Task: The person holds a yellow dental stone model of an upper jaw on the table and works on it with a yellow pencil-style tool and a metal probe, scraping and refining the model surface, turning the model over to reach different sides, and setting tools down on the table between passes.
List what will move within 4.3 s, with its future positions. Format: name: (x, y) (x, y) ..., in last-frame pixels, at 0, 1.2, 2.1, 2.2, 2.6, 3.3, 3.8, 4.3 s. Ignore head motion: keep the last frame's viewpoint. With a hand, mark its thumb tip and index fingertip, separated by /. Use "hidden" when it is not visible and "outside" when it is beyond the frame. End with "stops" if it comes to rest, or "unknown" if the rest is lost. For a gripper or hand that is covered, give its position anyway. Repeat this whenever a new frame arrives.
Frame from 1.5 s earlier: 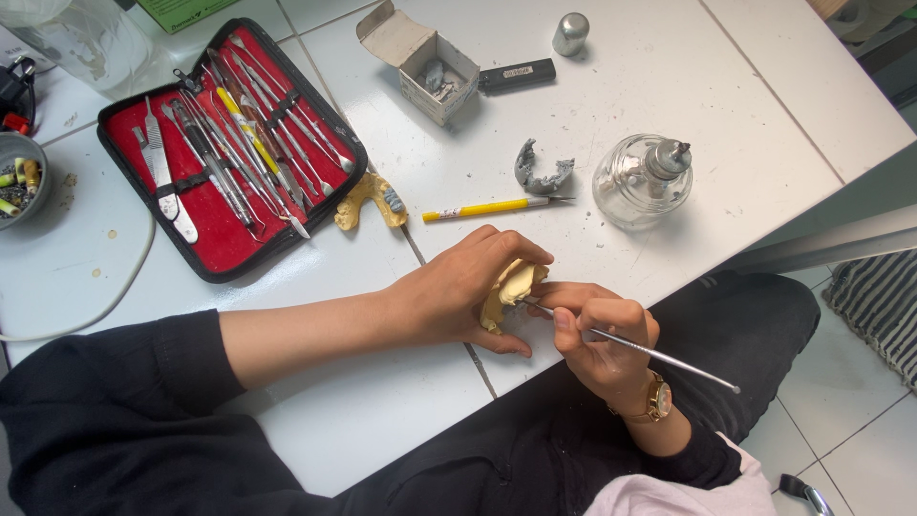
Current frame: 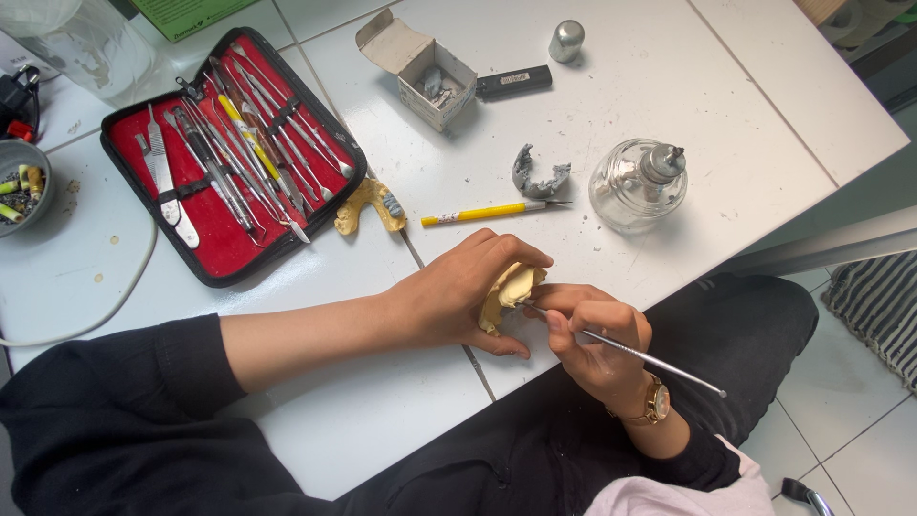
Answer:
long metal dental probe: (625, 348) (623, 350) (629, 345) (626, 346) (636, 342) (601, 374) stops
right hand: (548, 314)/(577, 311) (545, 314)/(575, 313) (555, 311)/(582, 309) (551, 312)/(577, 311) (558, 312)/(595, 312) (539, 318)/(560, 332) (530, 321)/(557, 337) (529, 322)/(560, 338)

